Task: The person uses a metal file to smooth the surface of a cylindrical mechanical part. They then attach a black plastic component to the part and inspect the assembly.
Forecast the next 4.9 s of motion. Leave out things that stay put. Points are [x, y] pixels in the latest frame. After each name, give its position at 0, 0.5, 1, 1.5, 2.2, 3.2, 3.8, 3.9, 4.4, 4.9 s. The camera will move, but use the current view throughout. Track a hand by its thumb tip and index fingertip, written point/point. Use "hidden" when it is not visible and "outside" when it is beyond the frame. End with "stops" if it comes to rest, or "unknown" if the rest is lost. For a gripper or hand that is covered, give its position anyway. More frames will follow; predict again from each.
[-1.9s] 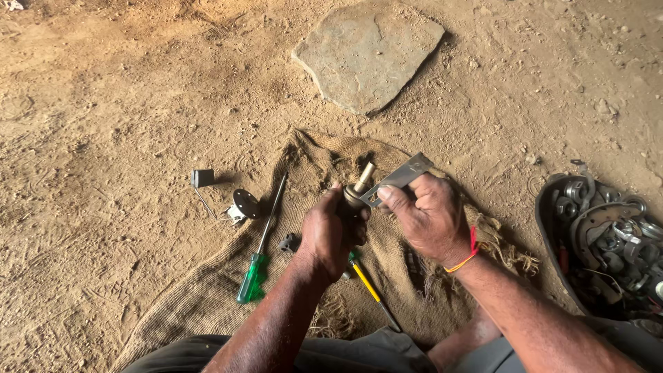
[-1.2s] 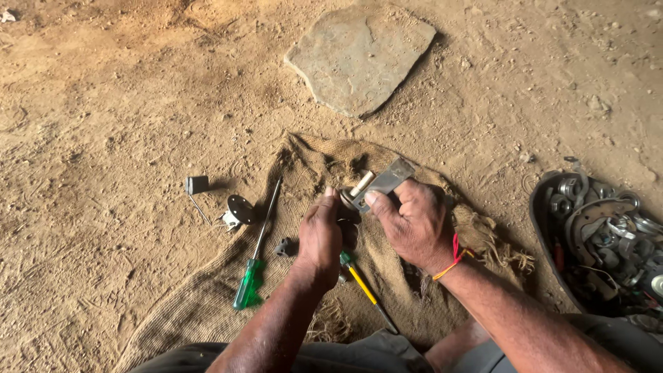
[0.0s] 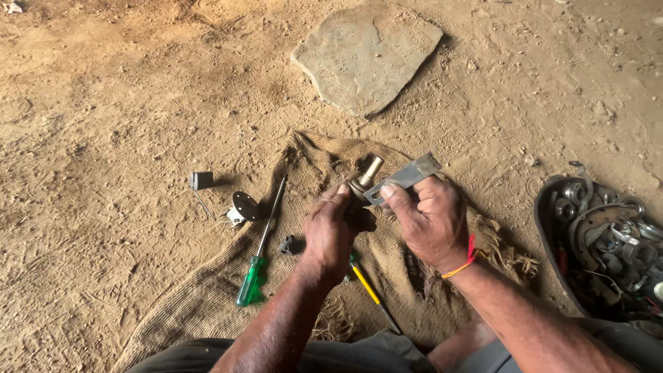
flat slotted metal file: [403, 178] [406, 174] [408, 173] [413, 169] [410, 166] [417, 168] [401, 179] [397, 182] [402, 180] [403, 175]
cylindrical metal part with brass tube: [357, 190] [368, 191] [365, 192] [367, 195] [368, 197] [363, 192] [364, 199] [362, 203] stops
left hand: [340, 185]/[360, 175] [357, 197]/[368, 180] [370, 198]/[364, 180] [370, 208]/[360, 186] [372, 209]/[363, 188] [343, 197]/[350, 182] [340, 187]/[364, 197] [345, 185]/[368, 201] [346, 187]/[364, 208] [350, 186]/[368, 213]
right hand: [389, 188]/[388, 187] [391, 181]/[391, 183] [393, 179]/[397, 181] [398, 175]/[397, 181] [398, 174]/[398, 178] [404, 174]/[402, 177] [385, 187]/[385, 188] [382, 194]/[382, 192] [389, 184]/[386, 187] [391, 185]/[387, 193]

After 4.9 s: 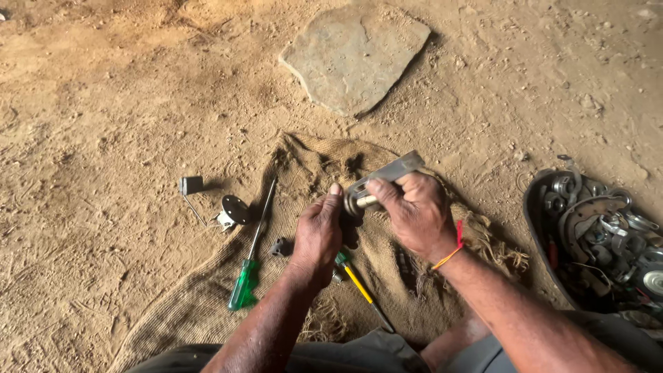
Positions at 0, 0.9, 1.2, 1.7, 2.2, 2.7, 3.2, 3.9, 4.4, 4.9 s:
left hand: [335, 186]/[354, 213] [330, 185]/[347, 210] [332, 189]/[350, 210] [330, 182]/[346, 210] [335, 183]/[349, 212] [334, 187]/[348, 212] [335, 186]/[351, 215] [332, 188]/[349, 207] [324, 193]/[337, 208] [328, 190]/[344, 214]

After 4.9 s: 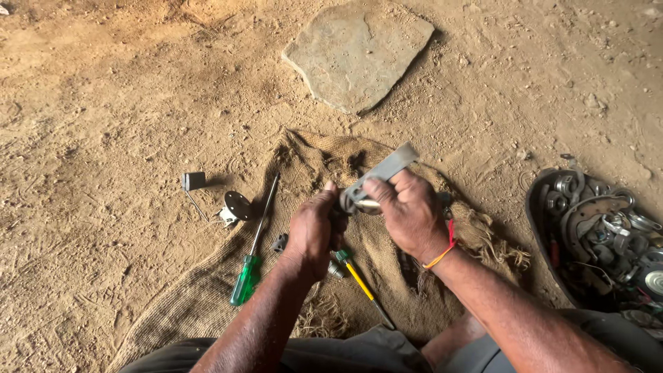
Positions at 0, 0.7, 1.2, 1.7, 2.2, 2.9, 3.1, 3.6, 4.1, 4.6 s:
flat slotted metal file: [381, 173] [384, 173] [391, 165] [373, 184] [365, 197] [376, 185] [389, 172] [403, 159] [395, 164] [383, 176]
cylindrical metal part with brass tube: [347, 203] [350, 204] [349, 198] [338, 204] [342, 219] [340, 206] [351, 205] [365, 204] [361, 201] [356, 204]
left hand: [329, 184]/[345, 208] [331, 185]/[344, 212] [328, 181]/[343, 202] [325, 175]/[342, 207] [337, 190]/[350, 209] [330, 183]/[344, 202] [338, 192]/[349, 197] [344, 203]/[366, 201] [340, 193]/[355, 191] [343, 194]/[350, 194]
right hand: [371, 181]/[366, 184] [368, 180]/[365, 185] [383, 173]/[375, 173] [361, 201]/[359, 194] [355, 221]/[353, 224] [369, 202]/[371, 215] [380, 181]/[372, 188] [392, 169]/[385, 172] [386, 174]/[380, 179] [374, 184]/[374, 193]

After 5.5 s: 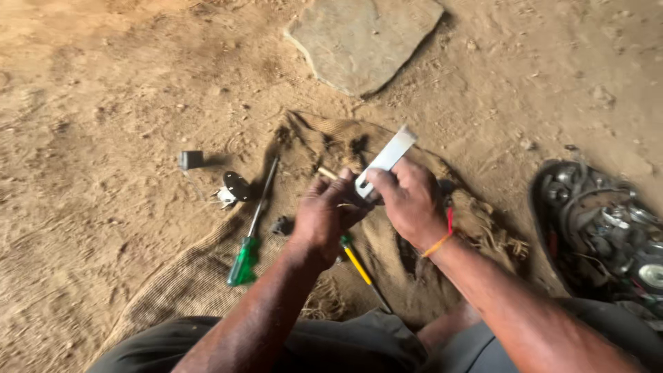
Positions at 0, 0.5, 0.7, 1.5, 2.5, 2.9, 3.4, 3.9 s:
flat slotted metal file: [385, 163] [384, 165] [393, 159] [390, 161] [384, 159] [399, 151] [389, 158] [387, 161]
left hand: [346, 174]/[352, 183] [345, 171]/[349, 178] [348, 178]/[354, 182] [343, 173]/[352, 173] [344, 182]/[354, 175] [335, 172]/[353, 170] [347, 180]/[354, 180] [346, 172]/[353, 178]
right hand: [377, 171]/[375, 174] [369, 173]/[368, 177] [379, 163]/[374, 170] [380, 169]/[376, 172] [376, 171]/[376, 176] [390, 160]/[383, 163] [379, 166]/[378, 174] [377, 171]/[374, 176]

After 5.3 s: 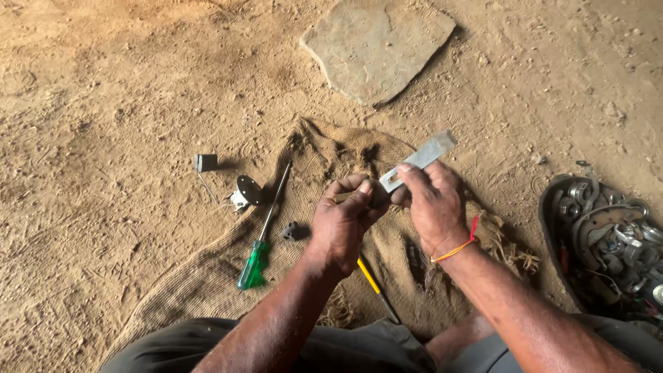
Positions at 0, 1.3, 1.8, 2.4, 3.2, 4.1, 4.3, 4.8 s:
cylindrical metal part with brass tube: [376, 194] [375, 189] [365, 188] [372, 186] [377, 201] [373, 191] [370, 195] [363, 211]
left hand: [363, 186]/[362, 180] [359, 187]/[361, 181] [352, 181]/[360, 183] [352, 184]/[364, 188] [366, 188]/[371, 190] [357, 185]/[370, 202] [357, 183]/[368, 202] [354, 215]/[357, 212]

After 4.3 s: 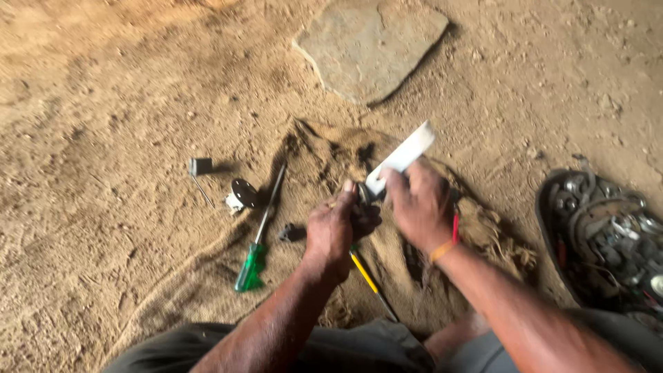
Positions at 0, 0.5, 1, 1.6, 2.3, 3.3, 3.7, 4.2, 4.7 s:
flat slotted metal file: [400, 159] [411, 163] [377, 199] [381, 227] [376, 227] [371, 230] [366, 215] [371, 223] [368, 226]
cylindrical metal part with brass tube: [363, 195] [358, 211] [360, 223] [358, 226] [361, 225] [362, 226] [359, 222] stops
left hand: [349, 183]/[360, 202] [348, 215]/[351, 212] [363, 230]/[349, 223] [363, 240]/[351, 251] [365, 242]/[354, 245] [362, 242]/[355, 246] [365, 240]/[358, 251] [360, 251]/[347, 256] [364, 239]/[353, 247]
right hand: [389, 169]/[387, 174] [404, 170]/[397, 168] [398, 190]/[377, 180] [376, 235]/[375, 219] [373, 232]/[371, 222] [365, 223]/[360, 218] [369, 221]/[369, 221] [374, 229]/[373, 226] [370, 223]/[368, 220]

